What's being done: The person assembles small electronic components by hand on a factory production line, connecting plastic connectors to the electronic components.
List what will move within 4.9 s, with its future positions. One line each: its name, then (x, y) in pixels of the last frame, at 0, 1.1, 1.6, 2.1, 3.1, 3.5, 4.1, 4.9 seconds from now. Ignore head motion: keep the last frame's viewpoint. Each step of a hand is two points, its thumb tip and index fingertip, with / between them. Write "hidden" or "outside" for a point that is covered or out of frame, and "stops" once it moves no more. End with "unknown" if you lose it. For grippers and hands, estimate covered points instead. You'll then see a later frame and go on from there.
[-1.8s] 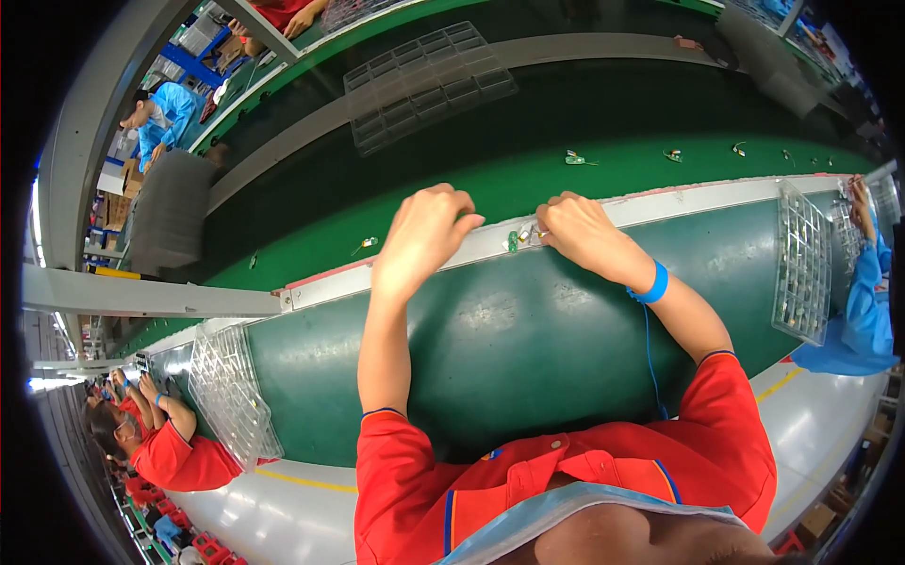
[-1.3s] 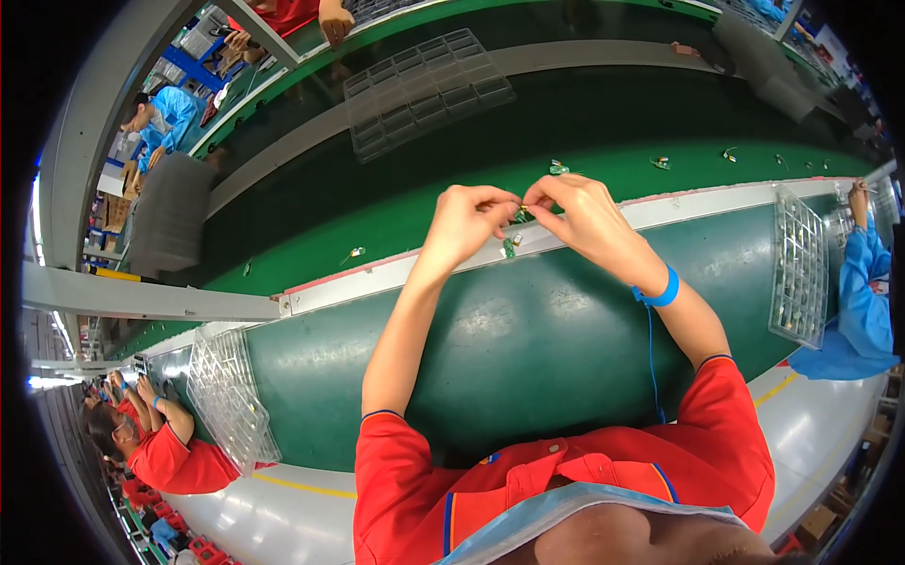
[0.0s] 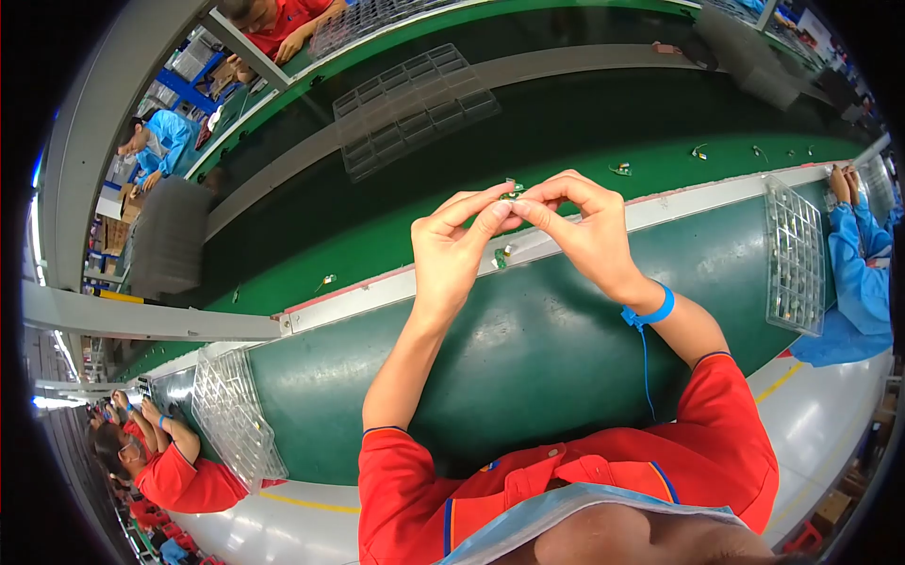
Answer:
small green circuit board with wire: (513, 192) (520, 210) (436, 190) (335, 250) stops
small green circuit board with wire: (563, 171) (563, 171) (563, 171) (457, 189) (512, 185) (497, 209) (511, 204) (517, 199)
left hand: (504, 206)/(510, 185) (507, 211)/(509, 193) (422, 176)/(429, 173) (458, 197)/(461, 190) (504, 187)/(508, 174) (492, 209)/(499, 193) (506, 217)/(509, 195) (499, 208)/(502, 190)
right hand: (522, 210)/(524, 200) (520, 218)/(525, 201) (515, 198)/(508, 186) (524, 192)/(517, 183) (543, 183)/(538, 172) (521, 223)/(522, 213) (528, 217)/(528, 210) (531, 214)/(530, 189)

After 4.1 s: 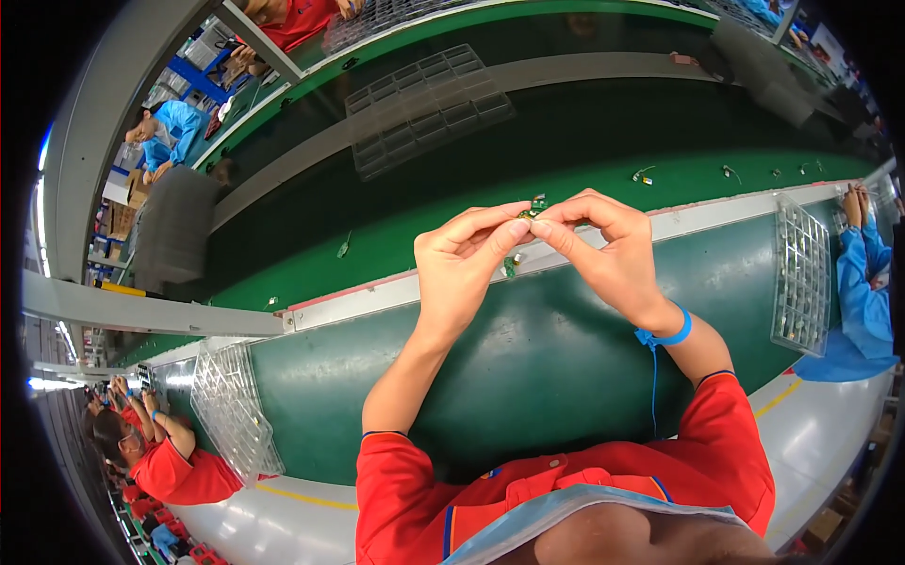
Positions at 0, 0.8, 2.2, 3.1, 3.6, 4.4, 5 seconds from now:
small green circuit board with wire: (526, 216) (548, 209) (516, 248) (385, 279) (338, 292) (295, 289) (295, 289)
small green circuit board with wire: (539, 202) (539, 202) (539, 202) (539, 202) (539, 202) (447, 226) (472, 236)
left hand: (520, 228)/(524, 206) (513, 219)/(517, 200) (543, 208)/(550, 196) (474, 246)/(479, 235) (373, 262)/(379, 256) (435, 227)/(424, 226) (460, 239)/(462, 221)
right hand: (542, 229)/(543, 221) (545, 226)/(546, 201) (573, 200)/(569, 190) (487, 243)/(488, 247) (471, 234)/(467, 229) (493, 223)/(490, 217) (490, 237)/(489, 224)

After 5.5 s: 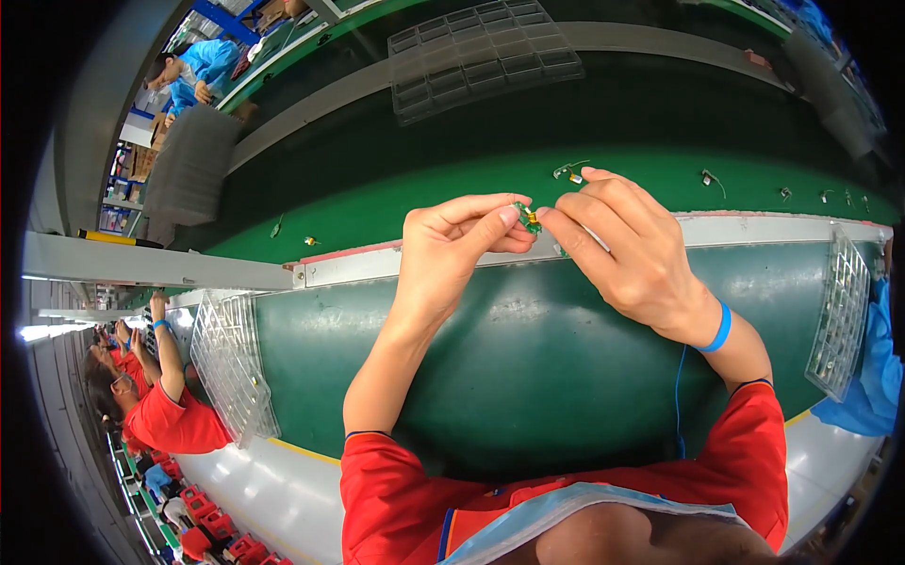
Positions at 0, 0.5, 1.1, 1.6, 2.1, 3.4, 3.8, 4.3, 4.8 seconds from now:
small green circuit board with wire: (529, 218) (556, 222) (604, 226) (602, 234) (512, 174) (283, 239) stops
small green circuit board with wire: (570, 174) (570, 174) (570, 174) (570, 174) (570, 174) (519, 196) (531, 208) (540, 214) (546, 211)
left hand: (512, 214)/(524, 202) (517, 221)/(530, 199) (515, 228)/(522, 201) (513, 225)/(522, 202) (481, 172)/(477, 153) (506, 198)/(511, 182) (512, 206)/(517, 188) (521, 215)/(522, 194) (531, 225)/(531, 196)
right hand: (569, 234)/(557, 215) (552, 230)/(559, 222) (550, 236)/(564, 213) (548, 236)/(557, 209) (543, 205)/(556, 165) (559, 217)/(541, 199) (571, 226)/(559, 204) (566, 230)/(571, 217) (559, 223)/(565, 217)

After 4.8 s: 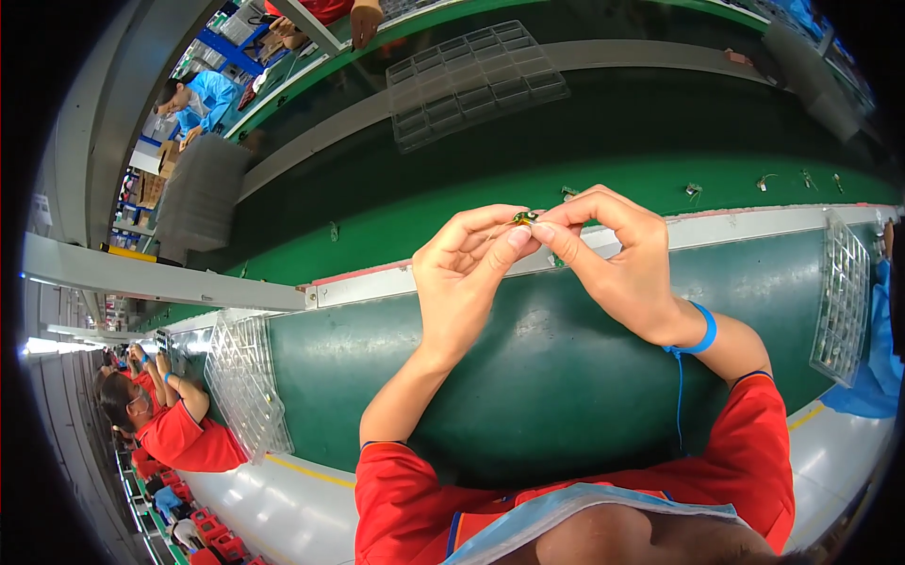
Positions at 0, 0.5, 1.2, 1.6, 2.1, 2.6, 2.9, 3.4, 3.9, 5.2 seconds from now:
small green circuit board with wire: (525, 219) (526, 222) (525, 233) (520, 242) (268, 262) stops
small green circuit board with wire: (568, 192) (568, 192) (568, 192) (568, 192) (568, 192) (500, 206) (521, 208) (525, 207) (518, 211) (518, 219)
left hand: (518, 235)/(517, 209) (510, 233)/(510, 213) (507, 233)/(508, 218) (513, 244)/(513, 228) (415, 200)/(404, 184) (489, 201)/(492, 191) (507, 206)/(511, 195) (508, 205)/(507, 193) (506, 211)/(507, 201) (510, 228)/(512, 212)
right hand: (543, 231)/(548, 225) (543, 233)/(551, 215) (540, 251)/(541, 227) (536, 257)/(540, 235) (564, 178)/(567, 160) (554, 200)/(553, 184) (541, 227)/(521, 215) (530, 224)/(535, 202) (545, 221)/(541, 206) (543, 237)/(545, 225)

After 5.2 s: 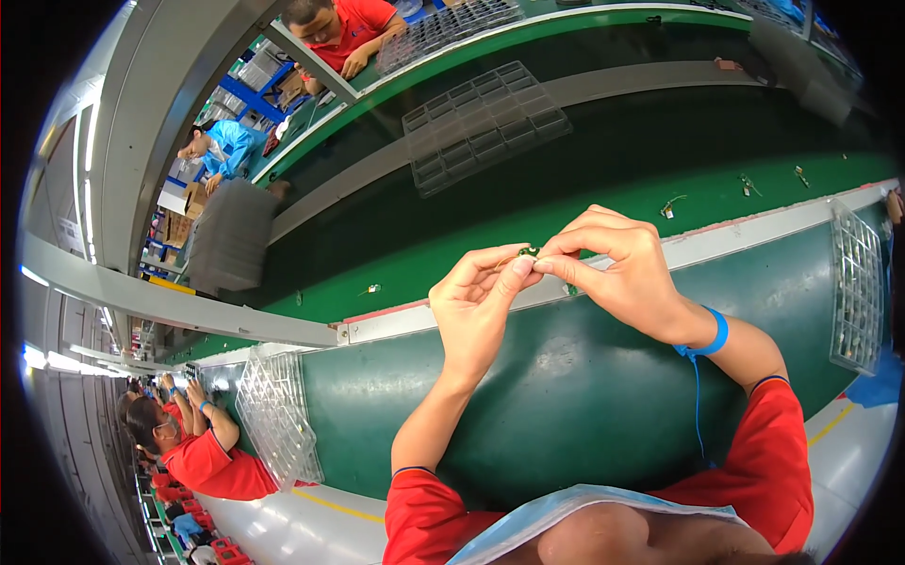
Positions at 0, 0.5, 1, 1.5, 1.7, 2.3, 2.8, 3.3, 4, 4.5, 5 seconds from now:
small green circuit board with wire: (529, 253) (529, 251) (396, 274) (322, 288) stops
small green circuit board with wire: (653, 213) (653, 213) (653, 213) (521, 210) (530, 178) (539, 201) (539, 229) (516, 188) (528, 193) (527, 194) (536, 208)
left hand: (519, 261)/(520, 247) (518, 259)/(518, 249) (444, 243)/(433, 227) (517, 217)/(522, 204) (538, 198)/(540, 176) (562, 211)/(564, 199) (566, 238)/(572, 222) (541, 209)/(546, 199) (549, 210)/(550, 194) (544, 199)/(549, 188) (544, 200)/(546, 193)
right hand: (548, 267)/(550, 256) (546, 267)/(547, 249) (550, 229)/(559, 211) (567, 212)/(568, 196) (555, 211)/(559, 182) (581, 210)/(572, 183) (580, 235)/(571, 221) (579, 194)/(579, 178) (571, 204)/(568, 189) (573, 201)/(565, 192) (570, 204)/(569, 198)

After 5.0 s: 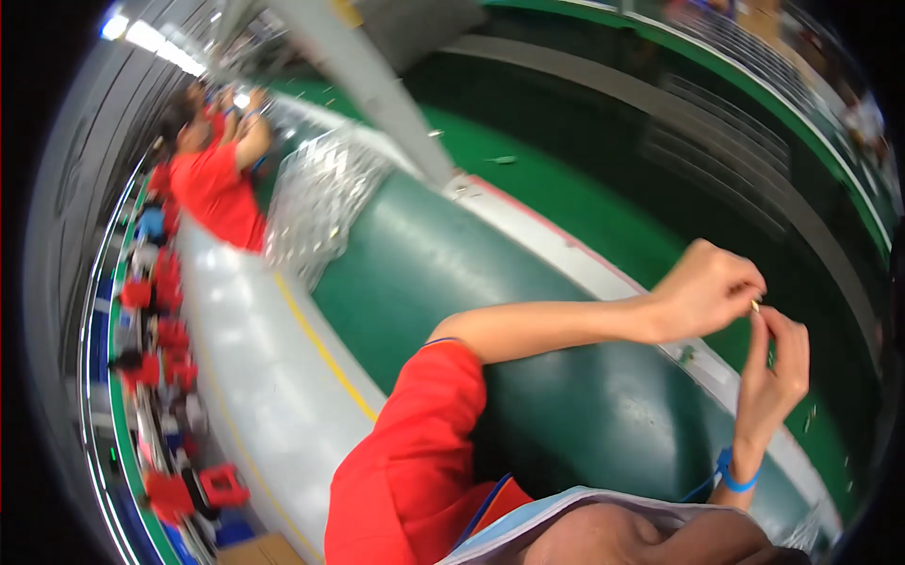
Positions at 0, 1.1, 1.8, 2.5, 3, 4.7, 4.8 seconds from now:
small green circuit board with wire: (755, 304) (690, 257) (686, 255) (683, 257) (682, 258) (528, 162) (528, 162)
small green circuit board with wire: hidden hidden hidden hidden hidden (574, 207) (600, 214)
left hand: (749, 292)/(753, 287) (678, 256)/(689, 244) (678, 250)/(685, 237) (680, 252)/(687, 242) (680, 261)/(687, 246) (563, 203)/(566, 195) (590, 199)/(592, 198)
right hand: (761, 318)/(764, 314) (696, 272)/(696, 265) (686, 277)/(711, 262) (693, 275)/(713, 265) (700, 277)/(716, 264) (677, 276)/(695, 252) (678, 275)/(693, 255)

